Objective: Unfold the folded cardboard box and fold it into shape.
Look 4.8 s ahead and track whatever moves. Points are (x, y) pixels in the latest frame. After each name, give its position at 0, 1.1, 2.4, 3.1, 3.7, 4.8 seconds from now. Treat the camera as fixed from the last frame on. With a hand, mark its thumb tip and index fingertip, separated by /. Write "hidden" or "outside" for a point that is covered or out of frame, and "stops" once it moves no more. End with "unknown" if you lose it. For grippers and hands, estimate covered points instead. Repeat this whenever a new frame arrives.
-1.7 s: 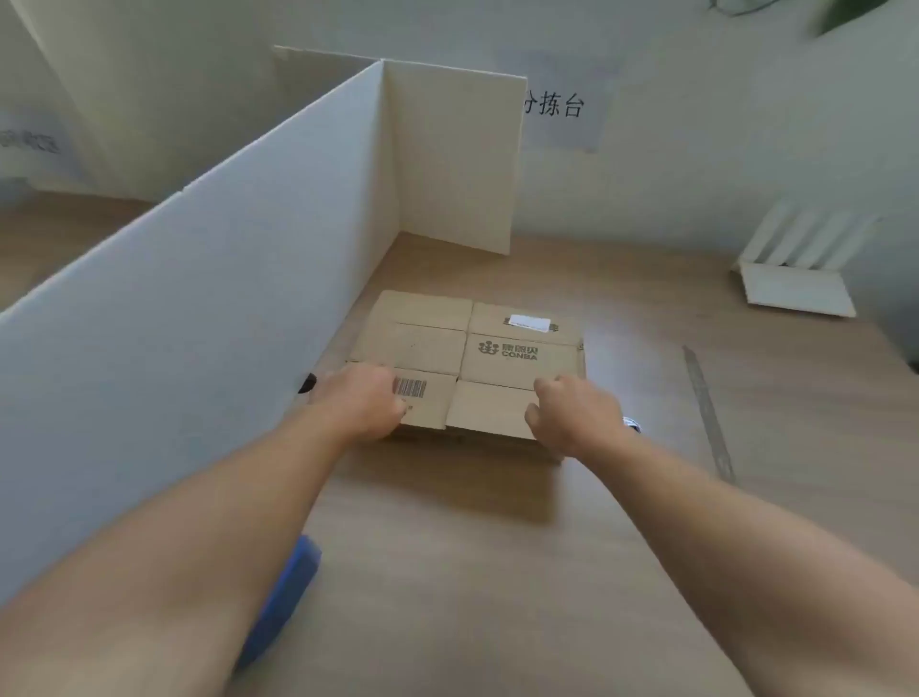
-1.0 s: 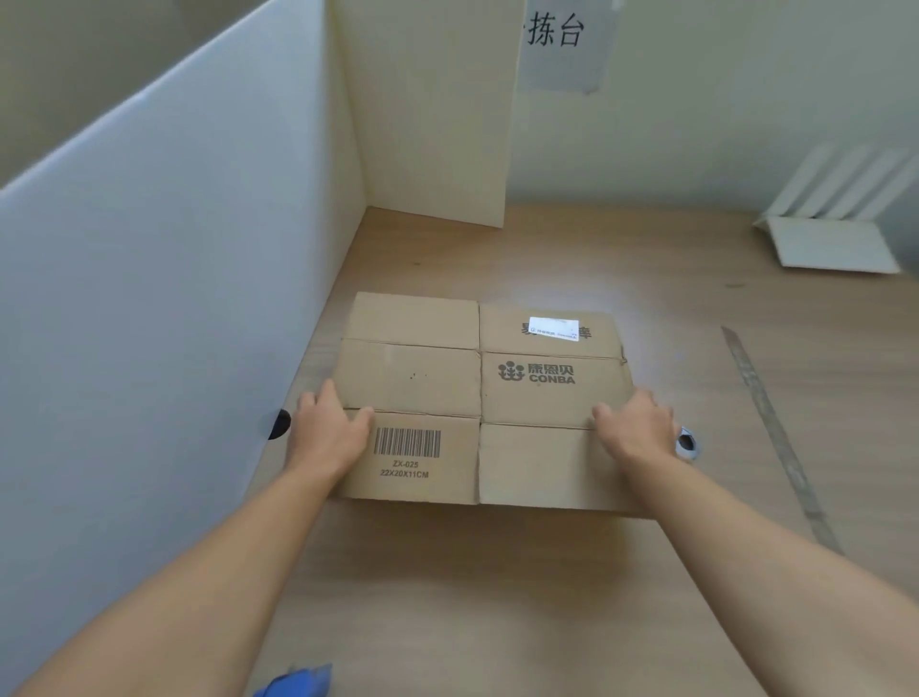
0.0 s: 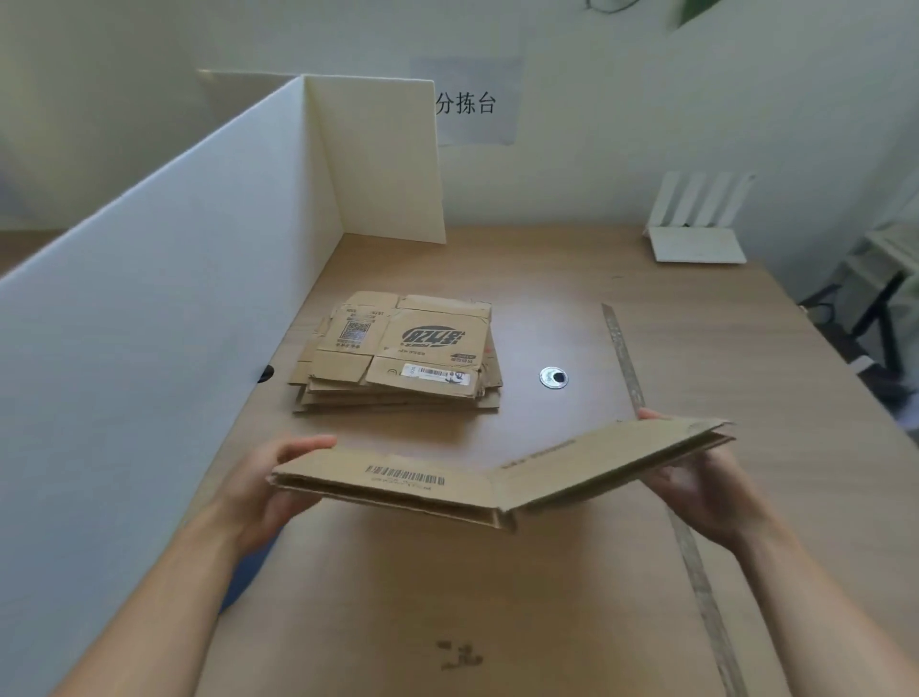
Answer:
brown CONBA cardboard box: (500, 486) (473, 511) (484, 486) (475, 495) (470, 486) (492, 484)
left hand: (312, 446)/(337, 444) (375, 504)/(333, 425) (388, 593)/(430, 491) (444, 493)/(431, 439) (431, 496)/(369, 432) (442, 471)/(409, 426)
right hand: (658, 432)/(638, 419) (572, 486)/(588, 438) (526, 455)/(611, 361) (580, 390)/(558, 412) (546, 419)/(548, 399) (551, 434)/(561, 393)

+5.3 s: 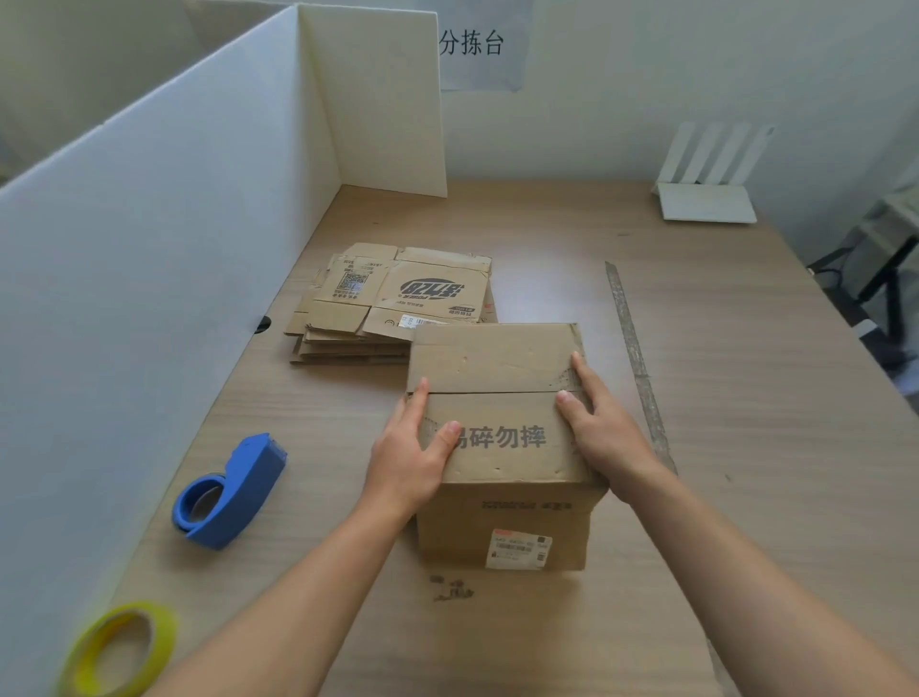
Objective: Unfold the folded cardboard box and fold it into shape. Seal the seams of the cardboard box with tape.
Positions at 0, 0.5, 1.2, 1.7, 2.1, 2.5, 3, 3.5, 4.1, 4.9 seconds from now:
brown CONBA cardboard box: (501, 438) (444, 511) (424, 504) (417, 497) (416, 497) (410, 495) (414, 496) (422, 501) stops
blue tape dispenser: (231, 492) (231, 492) (231, 492) (233, 469) (237, 466) (282, 439) (362, 457) (386, 448) (401, 448) (401, 451)
left hand: (454, 418)/(421, 372) (405, 500)/(376, 458) (384, 488)/(372, 454) (258, 488)/(234, 441) (252, 490)/(242, 438) (286, 474)/(299, 422) (336, 478)/(380, 455) (374, 481)/(406, 438) (381, 491)/(418, 441) (376, 493)/(418, 439)
right hand: (560, 387)/(574, 347) (494, 475)/(496, 438) (414, 494)/(426, 452) (407, 486)/(415, 452) (404, 488)/(416, 453) (408, 470)/(415, 438) (427, 462)/(419, 430) (449, 453)/(440, 457) (499, 448)/(493, 452) (534, 451)/(535, 450)

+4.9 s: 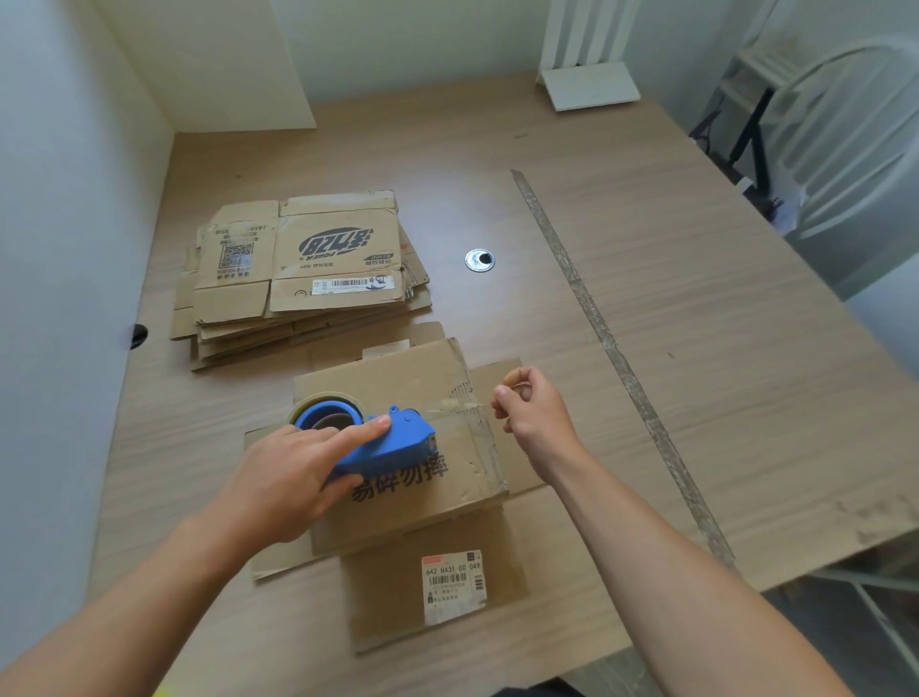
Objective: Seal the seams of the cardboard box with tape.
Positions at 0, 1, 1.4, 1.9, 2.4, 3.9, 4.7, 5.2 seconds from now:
brown CONBA cardboard box: (405, 474) (405, 474) (405, 474) (405, 474) (405, 474) (386, 472) (381, 474) (396, 460)
blue tape dispenser: (368, 438) (367, 437) (377, 436) (369, 433) (371, 433) (143, 515) (183, 511) (236, 513)
left hand: (351, 488)/(380, 417) (358, 480)/(387, 410) (368, 446)/(394, 379) (374, 425)/(401, 389) (377, 427)/(400, 389) (155, 504)/(207, 463) (198, 497)/(232, 479) (268, 486)/(270, 487)
right hand: (501, 388)/(502, 387) (494, 403)/(488, 395) (505, 392)/(507, 374) (499, 403)/(496, 391) (484, 405)/(488, 402) (461, 401)/(466, 390) (455, 399)/(469, 373) (343, 487)/(348, 426)

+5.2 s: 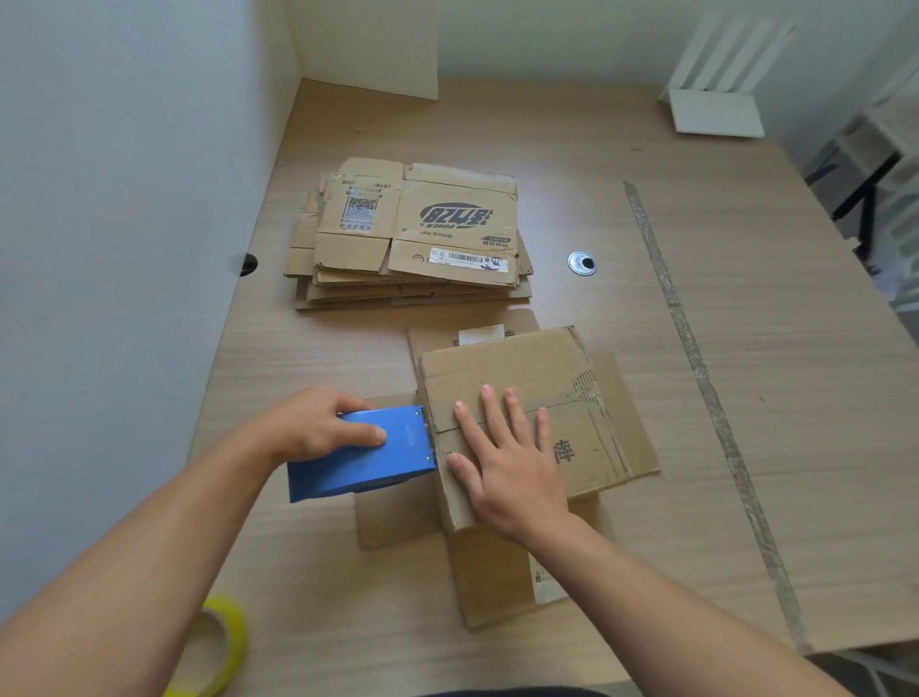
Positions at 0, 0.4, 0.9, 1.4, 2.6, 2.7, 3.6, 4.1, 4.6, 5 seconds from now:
brown CONBA cardboard box: (510, 438) (511, 439) (512, 436) (546, 439) (575, 452) (572, 444) (568, 431) stops
blue tape dispenser: (362, 453) (378, 483) (357, 474) (376, 456) (481, 441) (494, 456) (553, 451) (595, 498) (528, 521) (485, 506)
left hand: (385, 435)/(383, 437) (406, 460)/(399, 449) (374, 444)/(369, 419) (383, 428)/(388, 409) (470, 446)/(480, 383) (478, 462)/(498, 401) (543, 488)/(565, 429) (566, 513)/(618, 447) (520, 523)/(547, 452) (493, 500)/(512, 457)
right hand: (453, 452)/(460, 396) (458, 446)/(466, 392) (433, 421)/(461, 398) (476, 459)/(484, 405) (580, 522)/(555, 472) (573, 508)/(546, 460) (599, 431)/(587, 427) (633, 463)/(627, 476) (681, 487)/(678, 509) (713, 488)/(706, 510)

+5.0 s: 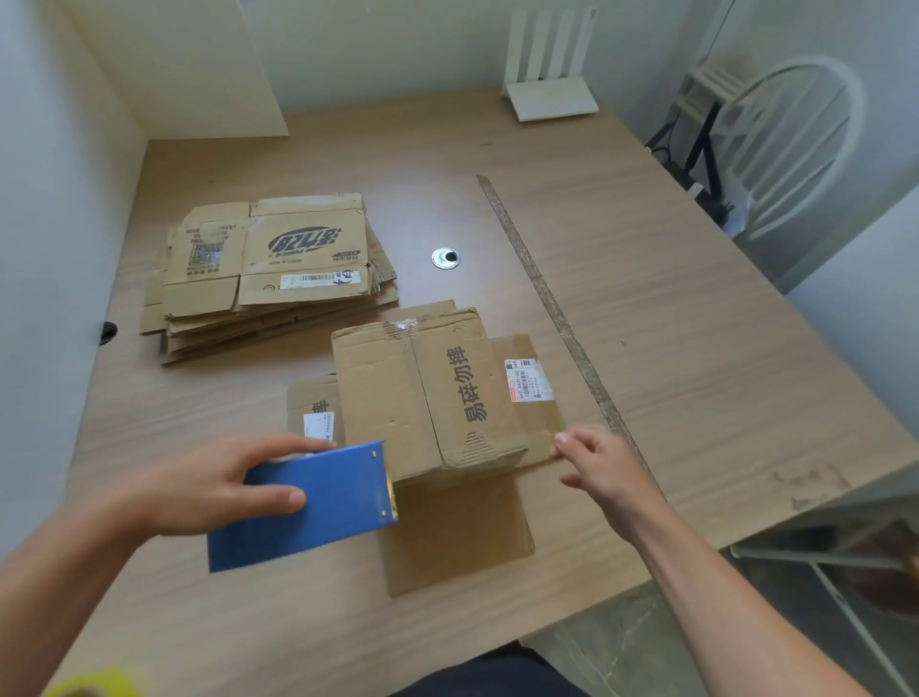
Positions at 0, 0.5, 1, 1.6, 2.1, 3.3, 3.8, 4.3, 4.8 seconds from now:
blue tape dispenser: (303, 506) (299, 504) (298, 504) (298, 503) (299, 501) (302, 502) (295, 506) (234, 523) (261, 506)
left hand: (305, 498)/(334, 453) (307, 490)/(330, 464) (313, 488)/(330, 464) (305, 488)/(329, 464) (307, 486)/(331, 463) (309, 488)/(335, 461) (305, 495)/(329, 459) (241, 513)/(268, 474) (270, 491)/(288, 451)
right hand: (557, 435)/(551, 456) (526, 439)/(529, 468) (522, 443)/(513, 465) (526, 441)/(525, 453) (508, 458)/(523, 453) (432, 466)/(420, 436) stops

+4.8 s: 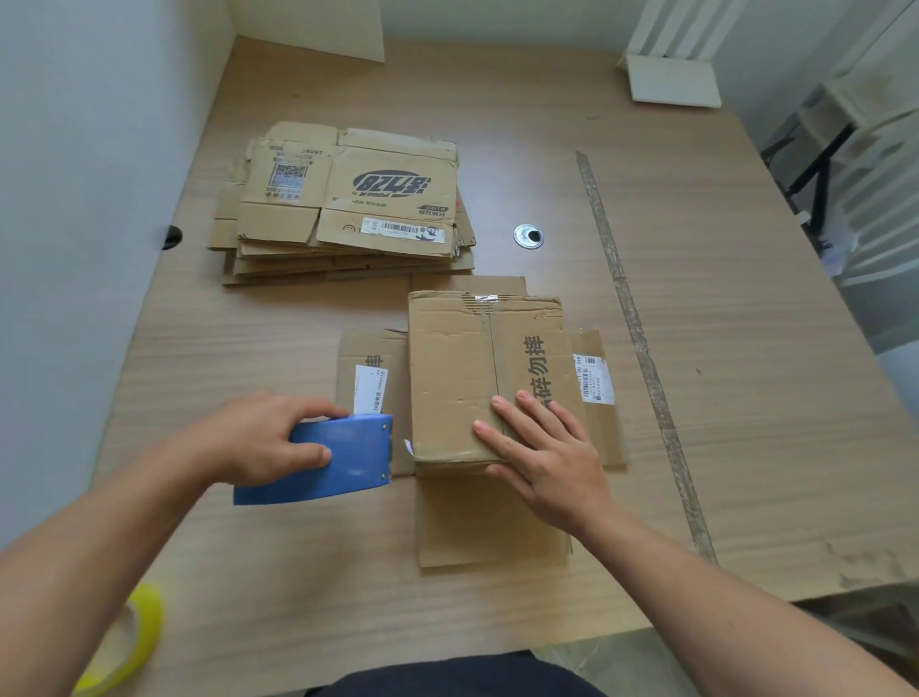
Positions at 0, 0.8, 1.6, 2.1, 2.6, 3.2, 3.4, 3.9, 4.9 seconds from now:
brown CONBA cardboard box: (485, 402) (492, 404) (507, 411) (530, 429) (523, 430) (520, 415) (495, 415) (482, 380) (493, 378)
blue tape dispenser: (316, 460) (387, 447) (313, 450) (349, 436) (340, 430) (335, 431) (349, 418) (379, 407) (423, 439)
left hand: (328, 447)/(349, 408) (381, 439)/(368, 428) (319, 429)/(309, 387) (361, 420)/(345, 376) (341, 414)/(334, 369) (331, 425)/(330, 371) (344, 413)/(342, 358) (368, 434)/(378, 371) (396, 464)/(430, 395)
right hand: (491, 455)/(484, 417) (476, 451)/(471, 420) (454, 477)/(442, 399) (466, 471)/(476, 394) (505, 489)/(483, 421) (523, 483)/(480, 420) (559, 473)/(489, 434) (509, 423)/(474, 391) (486, 402)/(493, 414)

